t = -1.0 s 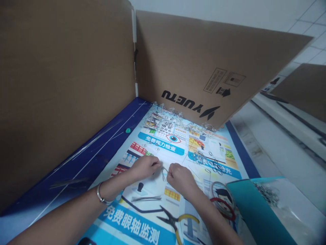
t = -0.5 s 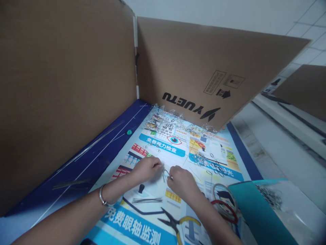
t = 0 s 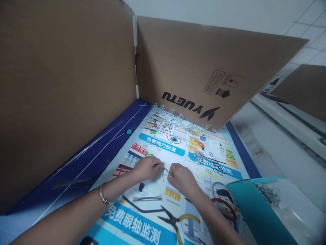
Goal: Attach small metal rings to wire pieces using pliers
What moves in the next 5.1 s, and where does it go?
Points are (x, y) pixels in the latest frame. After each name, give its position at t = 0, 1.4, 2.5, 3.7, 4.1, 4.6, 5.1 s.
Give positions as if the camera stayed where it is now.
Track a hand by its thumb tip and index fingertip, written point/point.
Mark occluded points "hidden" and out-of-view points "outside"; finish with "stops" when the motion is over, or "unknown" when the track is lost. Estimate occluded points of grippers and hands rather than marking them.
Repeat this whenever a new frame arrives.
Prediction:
yellow-handled needle-nose pliers: (175, 221) (175, 221) (175, 221) (175, 222) (177, 215) (181, 222) (175, 165)
left hand: (160, 165)/(161, 169) (161, 170)/(162, 169) (166, 166)/(166, 170) (165, 162)/(164, 168) (163, 160)/(162, 166) (163, 158)/(168, 163) (163, 158)/(170, 158)
right hand: (174, 174)/(172, 175) (173, 176)/(172, 174) (170, 167)/(170, 171) (180, 244)/(175, 215) (185, 232)/(178, 214) (186, 231)/(181, 220) (170, 169)/(170, 166)

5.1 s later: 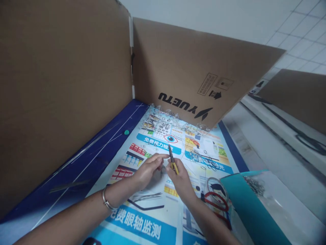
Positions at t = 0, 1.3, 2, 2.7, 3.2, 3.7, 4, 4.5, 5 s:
thin wire piece with metal ring: (164, 165) (165, 164) (164, 165) (163, 164) (160, 158) stops
left hand: (162, 157)/(169, 157) (163, 158)/(166, 155) (164, 161)/(163, 164) (160, 154)/(158, 159) (155, 149)/(154, 153) (157, 150)/(155, 155) stops
right hand: (168, 167)/(168, 165) (167, 164)/(168, 161) (166, 164)/(167, 163) (172, 162)/(171, 154) (173, 164)/(173, 157) (177, 163)/(171, 158) stops

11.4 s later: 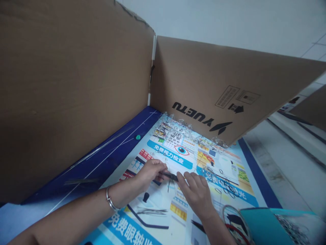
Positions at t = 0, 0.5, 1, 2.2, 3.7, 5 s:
right hand: (183, 181)/(178, 174) (183, 181)/(177, 175) (180, 181)/(178, 175) (178, 182)/(178, 175) (176, 184)/(175, 177) (179, 182)/(178, 175)

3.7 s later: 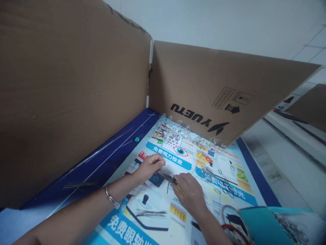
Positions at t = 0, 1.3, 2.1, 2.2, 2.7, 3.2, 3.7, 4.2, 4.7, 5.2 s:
thin wire piece with metal ring: (164, 169) (166, 171) (166, 172) (165, 171) (165, 168) (165, 170) (164, 171) (167, 171) (167, 175) (167, 177)
left hand: (165, 162)/(162, 167) (168, 166)/(164, 170) (168, 167)/(165, 171) (168, 166)/(165, 170) (165, 162)/(164, 168) (167, 164)/(163, 169) (166, 165)/(162, 170) (164, 160)/(171, 164) (167, 164)/(171, 168) (167, 165)/(171, 169)

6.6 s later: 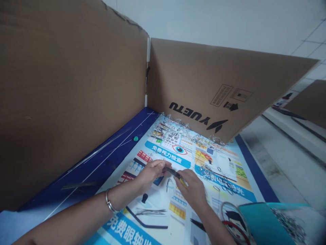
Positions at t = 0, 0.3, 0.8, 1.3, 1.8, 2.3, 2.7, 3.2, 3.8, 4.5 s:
yellow-handled needle-nose pliers: (179, 176) (179, 177) (177, 178) (184, 178) (189, 181) (187, 179) (189, 182) (189, 187) (189, 188) (186, 189)
thin wire piece with metal ring: (168, 173) (168, 173) (167, 174) (170, 178) (170, 180) (169, 181) (169, 182) (168, 181) (168, 181) (170, 184)
left hand: (165, 163)/(171, 165) (165, 163)/(171, 165) (165, 163)/(171, 165) (168, 175)/(171, 175) (168, 187)/(166, 184) (163, 186)/(164, 186) (163, 186)/(163, 187) (165, 186)/(164, 184) stops
right hand: (178, 178)/(177, 173) (177, 178)/(177, 173) (176, 179)/(174, 175) (184, 179)/(185, 181) (189, 183)/(192, 184) (187, 182)/(189, 183) (191, 185)/(193, 187) (189, 189)/(192, 190) (190, 190)/(192, 191) (187, 191)/(189, 192)

